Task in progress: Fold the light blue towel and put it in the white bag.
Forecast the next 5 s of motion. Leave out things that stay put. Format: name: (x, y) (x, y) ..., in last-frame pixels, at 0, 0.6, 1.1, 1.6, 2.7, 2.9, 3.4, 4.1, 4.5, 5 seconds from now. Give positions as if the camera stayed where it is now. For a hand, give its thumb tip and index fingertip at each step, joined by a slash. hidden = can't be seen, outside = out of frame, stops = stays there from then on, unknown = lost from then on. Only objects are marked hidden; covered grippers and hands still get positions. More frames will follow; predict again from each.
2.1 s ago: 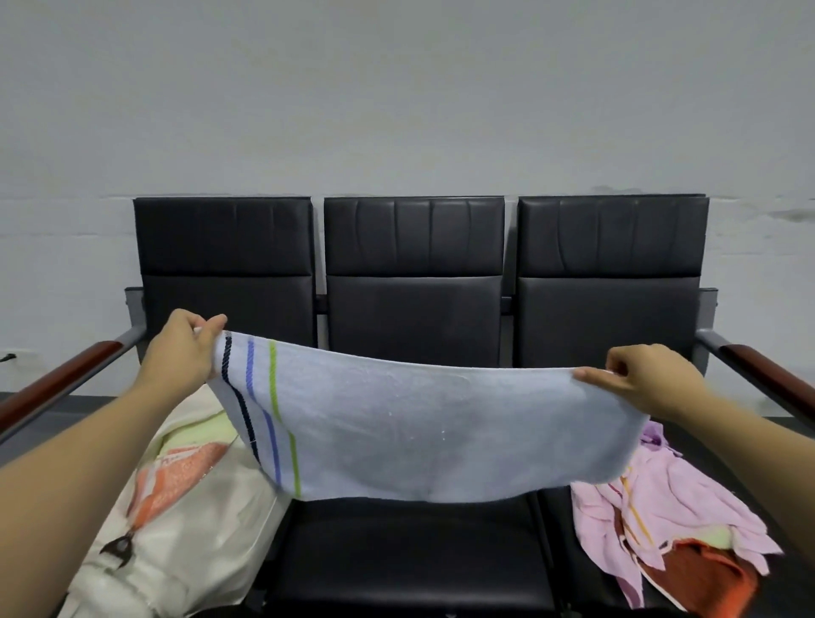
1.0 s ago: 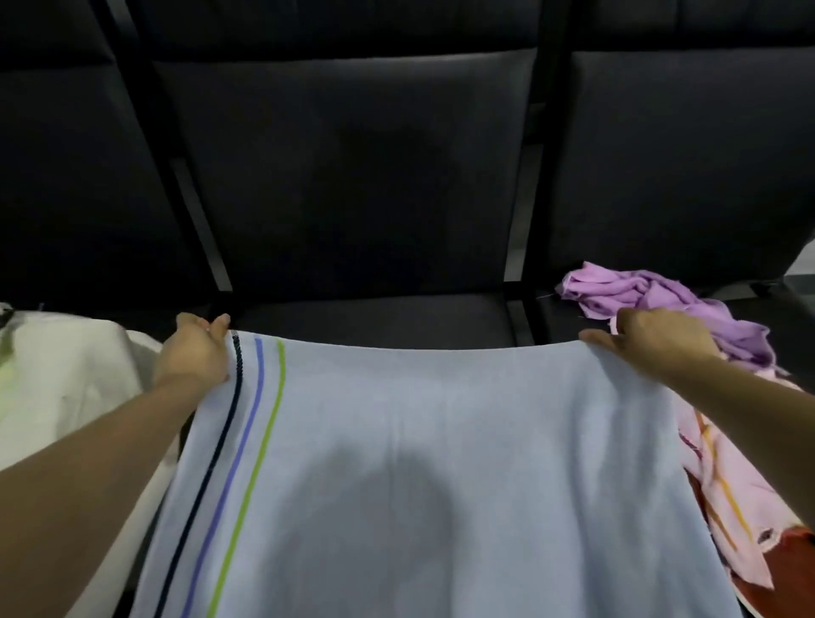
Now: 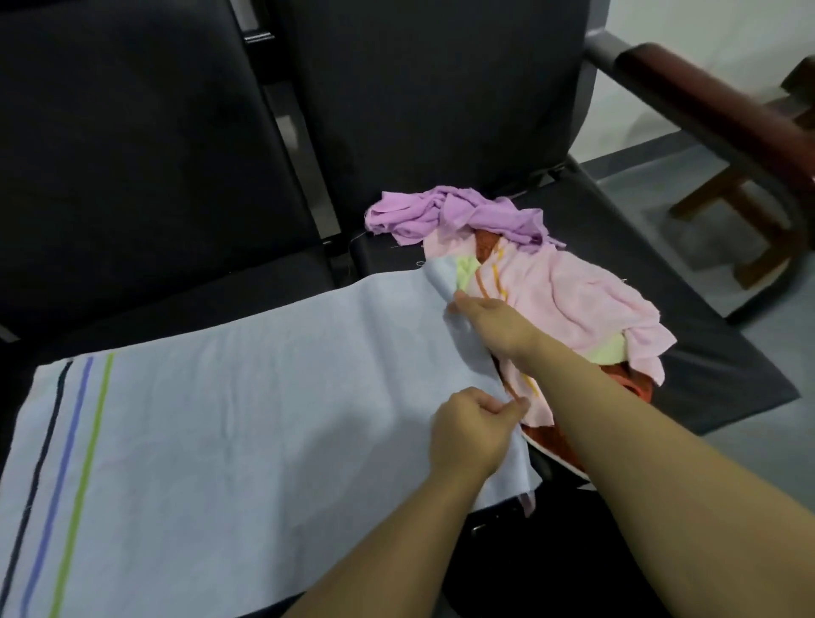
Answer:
light blue striped towel: (274, 440) (280, 431) (281, 430) (279, 429) (239, 451) (174, 452) (128, 502) (159, 475) (229, 460) (253, 454)
left hand: (525, 396)/(502, 416) (513, 400)/(498, 422) (496, 413)/(496, 414) (458, 366)/(459, 412) (344, 420)/(342, 425) (232, 443)/(247, 473) outside (138, 558)/(107, 508) (191, 523)/(172, 498) (138, 486)/(130, 509)
right hand: (458, 290)/(450, 315) (473, 264)/(442, 293) (469, 286)/(459, 275) (468, 287)/(470, 269) (371, 305)/(383, 273) (274, 300)/(290, 261) outside (225, 464)/(227, 409) (290, 428)/(290, 368) (333, 395)/(353, 400)

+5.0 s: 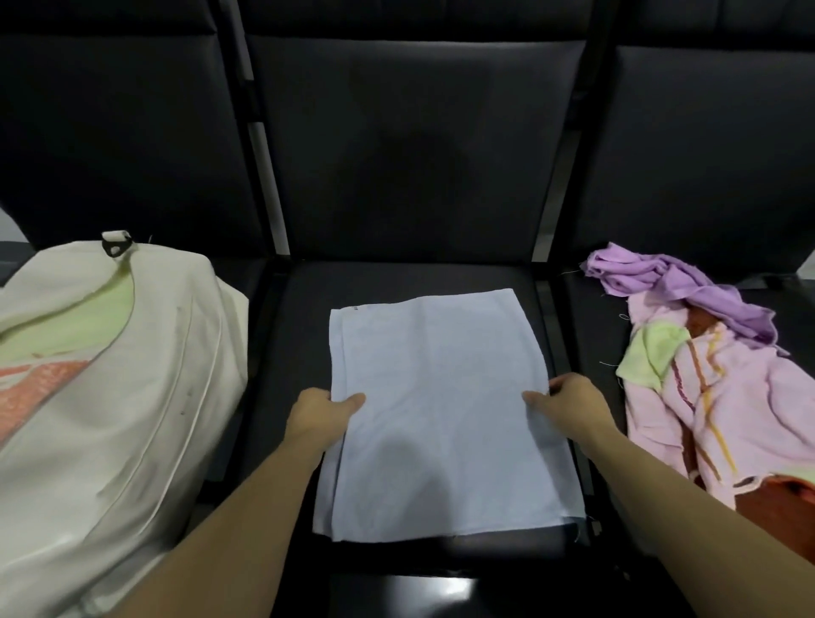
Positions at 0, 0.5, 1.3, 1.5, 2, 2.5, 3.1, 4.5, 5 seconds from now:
light blue striped towel: (443, 414) (442, 390) (433, 427) (441, 425) (427, 444) (429, 442) (426, 427) (423, 433) (415, 436)
left hand: (363, 398)/(346, 413) (345, 337)/(343, 353) (338, 380)/(321, 368) (435, 444)/(432, 443) (408, 426)/(401, 405) (404, 415)/(386, 427) (399, 394)/(399, 409) (430, 454)/(418, 400) (392, 424)/(338, 375)
right hand: (526, 396)/(544, 408) (546, 347)/(540, 354) (526, 395)/(554, 389) (467, 422)/(466, 414) (440, 443)/(435, 439) (460, 438)/(490, 456) (453, 422)/(451, 433) (439, 453)/(444, 403) (428, 459)/(443, 455)

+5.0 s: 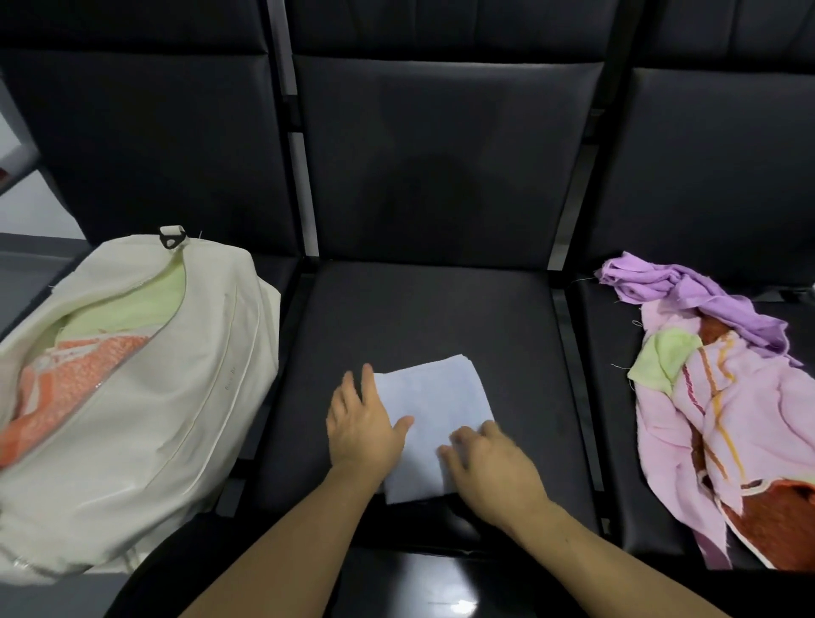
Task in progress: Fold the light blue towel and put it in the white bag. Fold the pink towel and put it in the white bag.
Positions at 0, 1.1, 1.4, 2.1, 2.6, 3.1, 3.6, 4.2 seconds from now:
light blue striped towel: (433, 423) (153, 356) (47, 329) (117, 308) (121, 289) (106, 276) (113, 286) (86, 312)
left hand: (412, 412)/(362, 365) (175, 305)/(176, 310) (64, 304)/(71, 284) (114, 293)/(128, 271) (137, 269)/(128, 244) (142, 292)/(136, 282) (132, 286)/(131, 264) (363, 312)/(350, 278)
right hand: (445, 443)/(459, 442) (256, 302)/(257, 307) (133, 279)/(126, 278) (167, 252)/(178, 287) (166, 255)/(202, 261) (131, 277)/(151, 271) (139, 292)/(164, 282) (412, 328)/(432, 297)

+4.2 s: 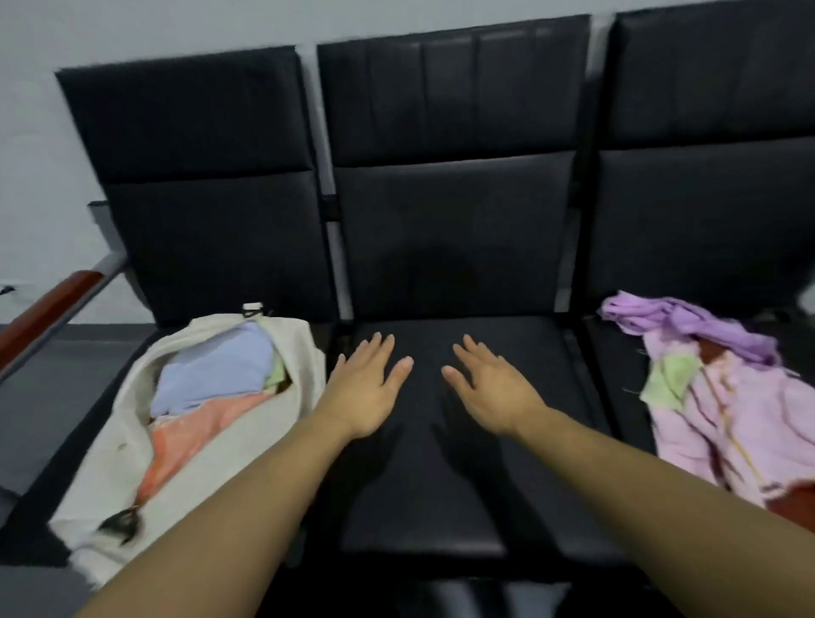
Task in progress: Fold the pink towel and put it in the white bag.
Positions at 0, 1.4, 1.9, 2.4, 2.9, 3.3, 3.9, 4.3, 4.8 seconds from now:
pink towel with orange stripes: hidden (801, 420) (801, 377) (612, 352) (519, 422) (449, 364) (486, 400) (473, 391) (478, 377)
left hand: (408, 358)/(391, 333) (733, 467)/(716, 465) (626, 326)/(633, 346) (485, 213)/(488, 263) (396, 274)/(379, 314) (281, 219)/(262, 277) (260, 196)/(270, 242) (236, 220)/(234, 253) (273, 256)/(268, 279)
right hand: (447, 368)/(458, 342) outside (768, 398)/(771, 410) (675, 331)/(725, 370) (576, 296)/(597, 327) (602, 335)/(601, 353) (607, 364)/(605, 344) (676, 369)/(688, 377) (731, 303)/(717, 315)

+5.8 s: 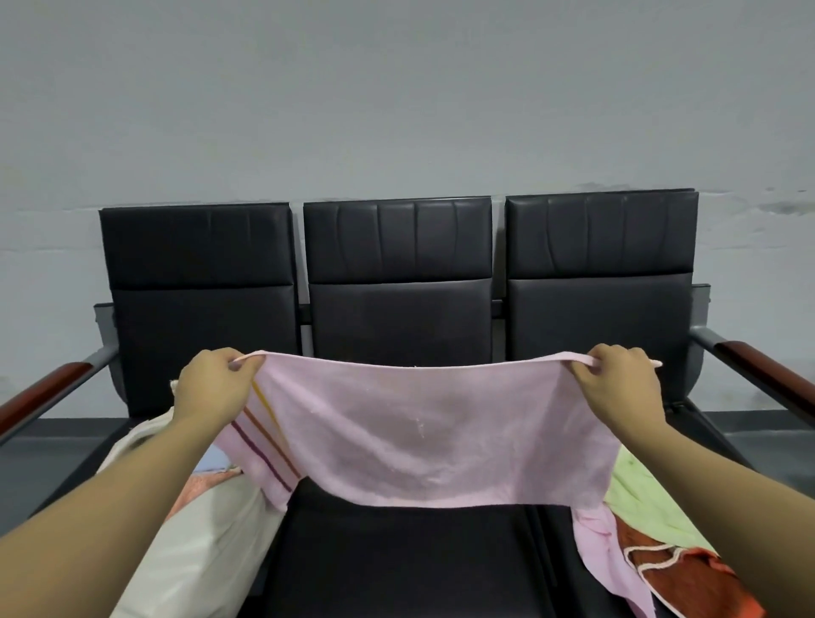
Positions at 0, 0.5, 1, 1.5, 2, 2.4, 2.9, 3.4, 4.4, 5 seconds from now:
pink towel with orange stripes: (420, 433) (440, 490) (425, 500) (435, 485) (435, 480) (448, 482) (452, 483) (442, 482) (451, 481) (406, 500)
left hand: (256, 352)/(253, 373) (251, 366)/(207, 405) (315, 412)/(285, 425) (355, 416)/(338, 399) (497, 494)/(492, 499) (609, 510)/(586, 522) (601, 521)/(595, 533) (581, 510)/(587, 521) (473, 435)/(473, 469) (322, 503)/(313, 524)
right hand: (578, 359)/(587, 370) (596, 376)/(635, 404) (530, 413)/(560, 429) (526, 412)/(535, 405) (587, 457)/(582, 455) (581, 456)/(571, 451) (554, 430)/(553, 432) (548, 434)/(544, 428) (490, 386)/(502, 370) (362, 412)/(368, 403)

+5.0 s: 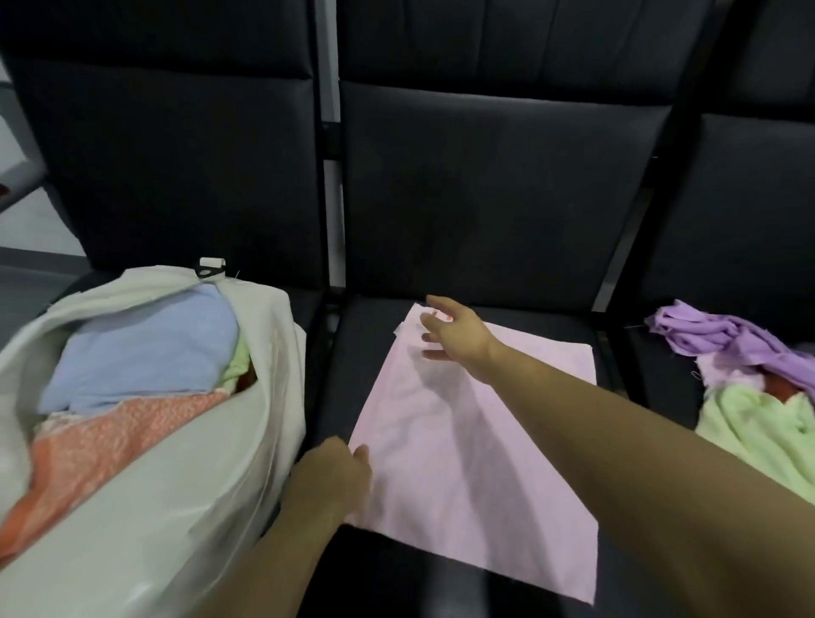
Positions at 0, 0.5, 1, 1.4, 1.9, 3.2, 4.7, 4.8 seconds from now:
pink towel with orange stripes: (478, 446) (480, 442) (490, 432) (523, 383) (481, 456) (496, 480) (492, 489) (490, 495)
left hand: (358, 437)/(345, 461) (398, 381)/(374, 384) (410, 369)/(399, 397) (398, 316)/(403, 325) (386, 404)/(366, 387) (475, 452)/(452, 465) (458, 456)/(405, 447) (462, 459)/(424, 465)
right hand: (422, 315)/(427, 299) (605, 432)/(600, 438) (578, 429)/(607, 464) (653, 381)/(644, 376) (588, 438)/(601, 420) (538, 468)/(556, 498) (525, 466)/(549, 467) (517, 471)/(532, 485)

